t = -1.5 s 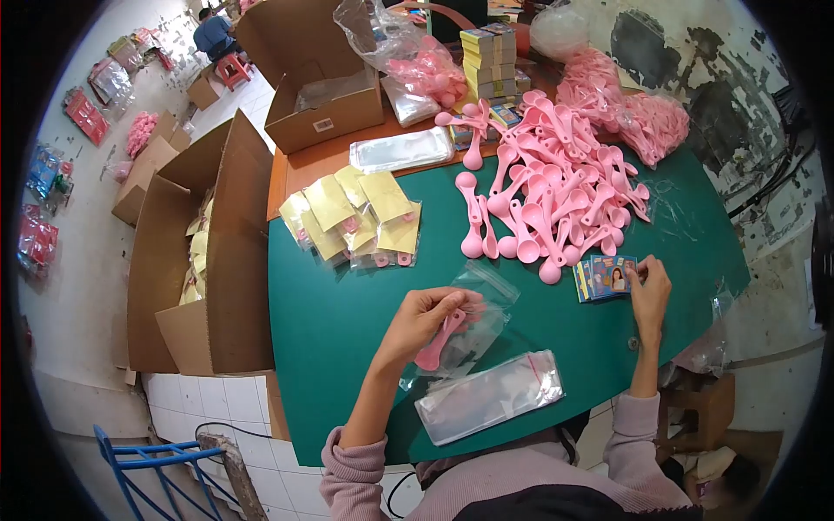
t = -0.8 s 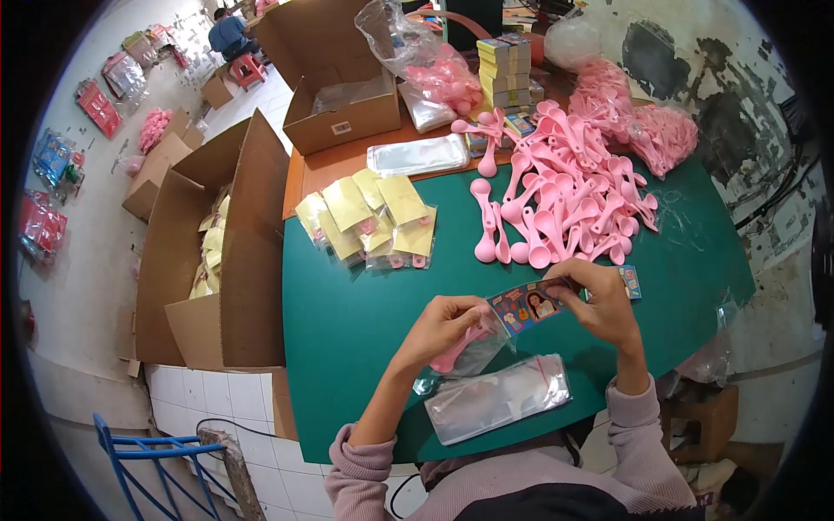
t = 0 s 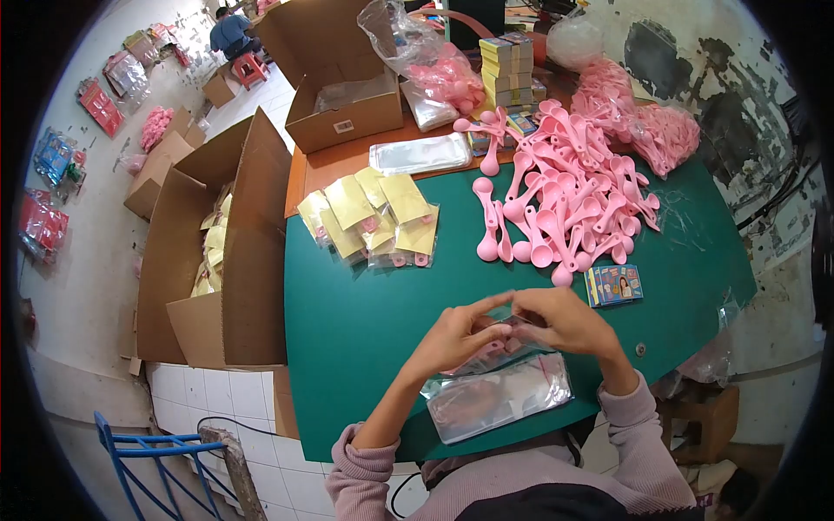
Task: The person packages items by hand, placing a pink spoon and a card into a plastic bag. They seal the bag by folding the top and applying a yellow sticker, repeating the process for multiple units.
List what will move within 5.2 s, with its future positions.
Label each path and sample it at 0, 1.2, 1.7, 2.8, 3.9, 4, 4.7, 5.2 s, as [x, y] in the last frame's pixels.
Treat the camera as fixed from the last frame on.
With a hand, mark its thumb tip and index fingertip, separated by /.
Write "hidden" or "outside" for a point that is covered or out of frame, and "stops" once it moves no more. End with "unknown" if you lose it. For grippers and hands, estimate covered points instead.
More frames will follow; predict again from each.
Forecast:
clear plastic bag: [480, 352] [460, 295] [463, 294] [461, 310] [460, 307] [461, 303] [467, 299] [464, 291]
pink plastic spoon: [480, 352] [475, 303] hidden [474, 323] [474, 318] [474, 317] [482, 315] [485, 315]
picture card with yellow back: [503, 341] [457, 271] [460, 278] [459, 289] stops
left hand: [508, 329]/[509, 291] [457, 335]/[468, 322] [456, 341]/[455, 312] [447, 333]/[445, 312] [450, 332]/[463, 326] [449, 329]/[465, 325] [462, 341]/[457, 323] [457, 333]/[447, 330]
right hand: [520, 330]/[520, 317] [483, 356]/[476, 332] [463, 356]/[463, 341] [490, 366]/[493, 351] [692, 214]/[692, 210] [694, 213]/[692, 204] [489, 332]/[491, 320] [487, 311]/[495, 310]

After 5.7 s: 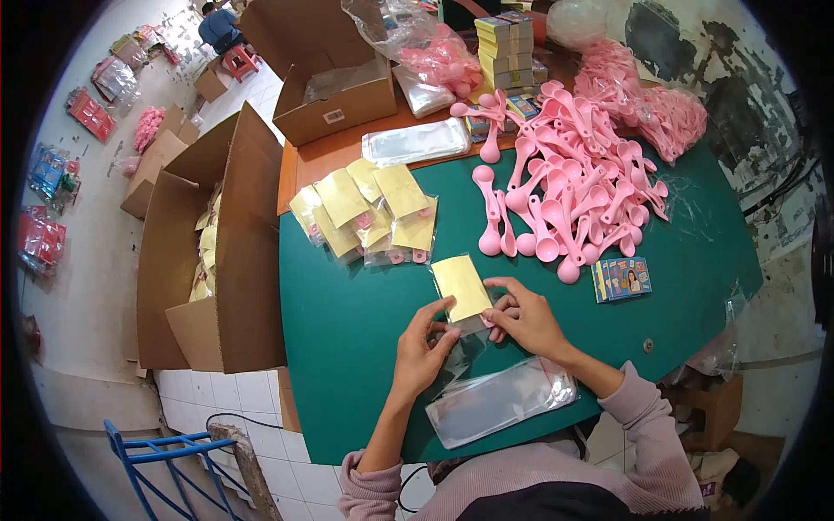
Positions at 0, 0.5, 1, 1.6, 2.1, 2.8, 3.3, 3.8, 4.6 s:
clear plastic bag: [463, 294] [376, 233] stops
pink plastic spoon: [486, 318] [404, 247] stops
picture card with yellow back: [460, 288] [371, 226] stops
clear plastic bag: [463, 356] [474, 324] [465, 327] [454, 341] [461, 331] [465, 323] [467, 335] [466, 335] [477, 351]
pink plastic spoon: [506, 228] [509, 238] [532, 249] [492, 279] [482, 299] [449, 348] [455, 352] [454, 353] [450, 364]
picture card with yellow back: [627, 277] [627, 277] [627, 277] [627, 277] [627, 277] [639, 273] [523, 306] [519, 308] [505, 338]
left hand: [458, 331]/[450, 305] [476, 318]/[463, 283] [472, 306]/[470, 297] [472, 309]/[470, 289] [464, 301]/[480, 308] [464, 296]/[483, 309] [480, 308]/[489, 318] [484, 308]/[490, 326] [493, 343]/[496, 331]
right hand: [487, 311]/[488, 301] [503, 220]/[509, 205] [528, 236]/[525, 221] [501, 268]/[499, 258] [498, 274]/[506, 255] [647, 273]/[657, 268] [556, 295]/[550, 281] [554, 291]/[549, 280] [529, 322]/[532, 310]

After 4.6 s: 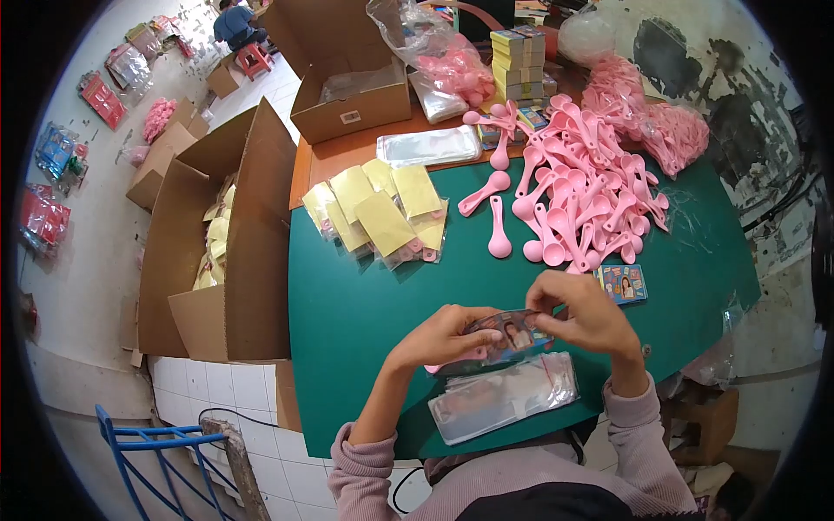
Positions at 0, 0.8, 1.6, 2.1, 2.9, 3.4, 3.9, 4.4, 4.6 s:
clear plastic bag: [485, 344] [489, 349] [497, 325] [505, 297] [479, 277] [477, 285] stops
pink plastic spoon: [456, 358] [460, 370] [484, 340] [497, 307] hidden hidden [488, 303] [494, 298] [497, 287]
picture card with yellow back: [511, 333] [506, 339] [492, 321] [487, 294] [478, 258] [475, 271] [474, 268] stops
left hand: [499, 337]/[502, 328] [505, 355]/[513, 310] [476, 343]/[477, 284] [461, 318]/[461, 280] [464, 336]/[483, 335] [459, 321]/[478, 335] [460, 318]/[482, 324] [460, 315]/[484, 326] [453, 319]/[454, 315]
right hand: [536, 315]/[539, 304] [528, 324]/[533, 311] [511, 315]/[509, 303] [517, 288]/[520, 284] [473, 332]/[473, 318] [476, 351]/[479, 339] [675, 236]/[665, 220] [496, 323]/[495, 296] [498, 308]/[502, 292]

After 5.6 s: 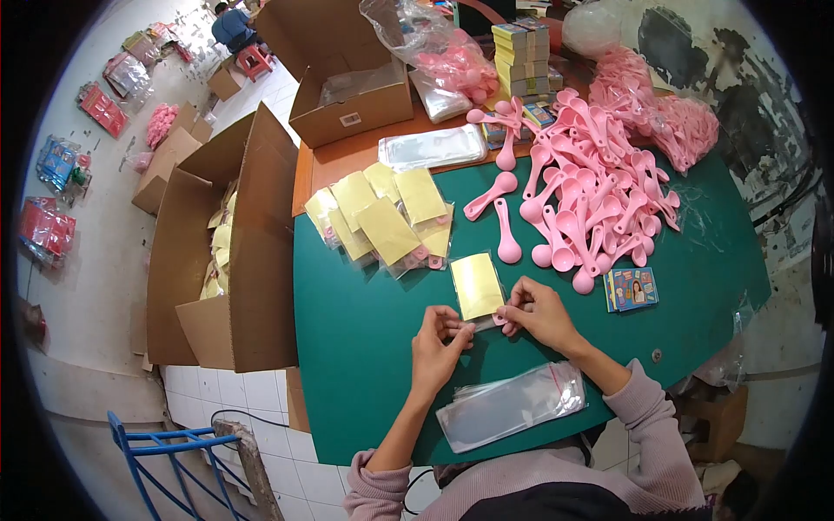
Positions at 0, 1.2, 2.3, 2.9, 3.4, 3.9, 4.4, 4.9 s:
clear plastic bag: [478, 292] [404, 214] stops
pink plastic spoon: [499, 317] [424, 235] stops
picture card with yellow back: [477, 285] [401, 207] stops
clear plastic bag: hidden [519, 405] [490, 364] [497, 353] [495, 356] [490, 324] [486, 341] [486, 343]
pink plastic spoon: [506, 233] [522, 251] [528, 311] [521, 324] [480, 376] [469, 356] stops
picture card with yellow back: [635, 288] [635, 288] [635, 288] [635, 288] [635, 288] [641, 287] [553, 294] [537, 315]
left hand: [471, 323]/[467, 324] [534, 385]/[534, 372] [495, 330]/[496, 312] [498, 325]/[499, 306] [503, 325]/[524, 332] [481, 301]/[503, 308] [489, 311]/[506, 317] [490, 312]/[503, 324]
right hand: [501, 308]/[512, 307] [516, 229]/[516, 201] [544, 291]/[544, 272] [534, 304]/[534, 282] [561, 359]/[525, 325] [656, 277]/[664, 280] [582, 281]/[581, 273] [556, 305]/[555, 297]

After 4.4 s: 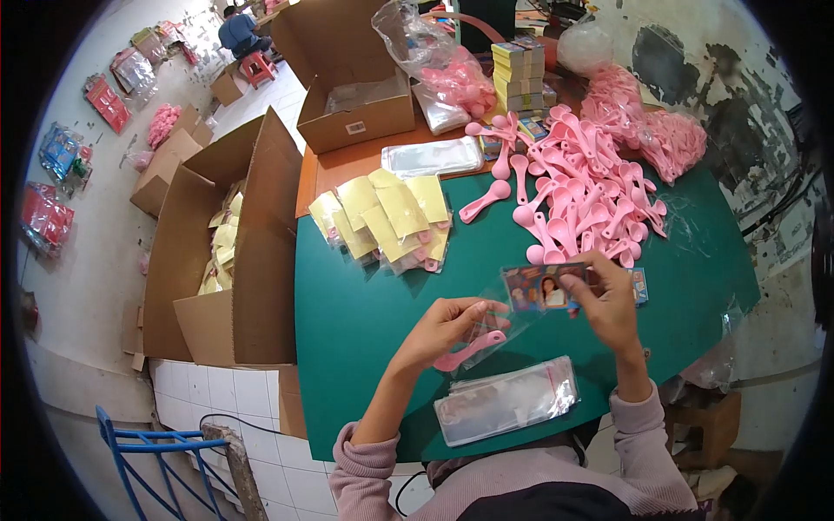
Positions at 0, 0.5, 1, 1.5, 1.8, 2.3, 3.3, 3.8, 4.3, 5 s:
clear plastic bag: [482, 332] [483, 335] [494, 340] [485, 342] [485, 334] [492, 344] [500, 308] [475, 273] stops
pink plastic spoon: [468, 352] [468, 351] [475, 356] [474, 353] [466, 354] [478, 356] [492, 318] [485, 282] stops
picture card with yellow back: [545, 288] [530, 307] [510, 331] [493, 337] [481, 334] [489, 340] [484, 304] [473, 251] stops
left hand: [485, 303]/[501, 311] [486, 305]/[498, 318] [493, 323]/[496, 283] [491, 323]/[488, 278] [484, 316]/[491, 291] [496, 327]/[489, 284] [459, 328]/[462, 292] [455, 317]/[477, 317] [445, 310]/[472, 322] [459, 300]/[477, 316]
right hand: [572, 273]/[570, 266] [548, 296]/[546, 288] [518, 320]/[524, 307] [504, 326]/[495, 311] [530, 294]/[518, 290] [505, 338]/[493, 324] [512, 303]/[522, 302] [491, 330]/[486, 305] [469, 326]/[471, 314] [494, 337]/[498, 325]

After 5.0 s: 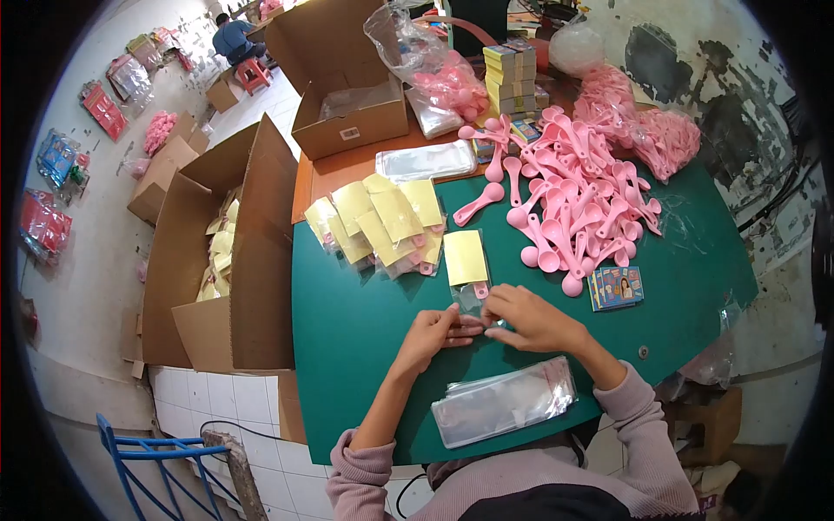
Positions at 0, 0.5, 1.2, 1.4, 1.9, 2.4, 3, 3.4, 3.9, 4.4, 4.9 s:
clear plastic bag: [468, 279] [467, 278] [474, 287] [478, 289] [484, 290] [479, 279] [472, 271] [365, 205] stops
pink plastic spoon: [481, 288] [479, 288] [482, 296] [490, 291] [498, 297] [496, 302] [489, 295] [389, 214] stops
picture card with yellow back: [465, 257] [464, 260] [469, 264] [472, 263] [478, 270] [478, 273] [471, 264] [360, 201] stops
pink plastic spoon: hidden hidden hidden hidden hidden hidden hidden [580, 246] [560, 268] [528, 295] [519, 300]
clear plastic bag: hidden hidden hidden hidden hidden hidden hidden [505, 395] [497, 375] [479, 352] [482, 352]
left hand: [454, 303]/[472, 319] [452, 305]/[469, 326] [455, 309]/[473, 319] [459, 307]/[478, 314] [477, 327]/[473, 314] [472, 315]/[465, 316] [461, 301]/[453, 272] [492, 337]/[482, 312] [503, 357]/[499, 349] [488, 327]/[486, 313] [489, 326]/[489, 308]
right hand: [490, 338]/[493, 326] [469, 336]/[471, 324] [622, 195]/[622, 178] [510, 305]/[507, 276] [506, 316]/[509, 303] [498, 301]/[506, 303] [504, 292]/[503, 275] [572, 267]/[581, 255] [582, 247]/[580, 233] [551, 269]/[548, 260] [539, 278]/[535, 265]

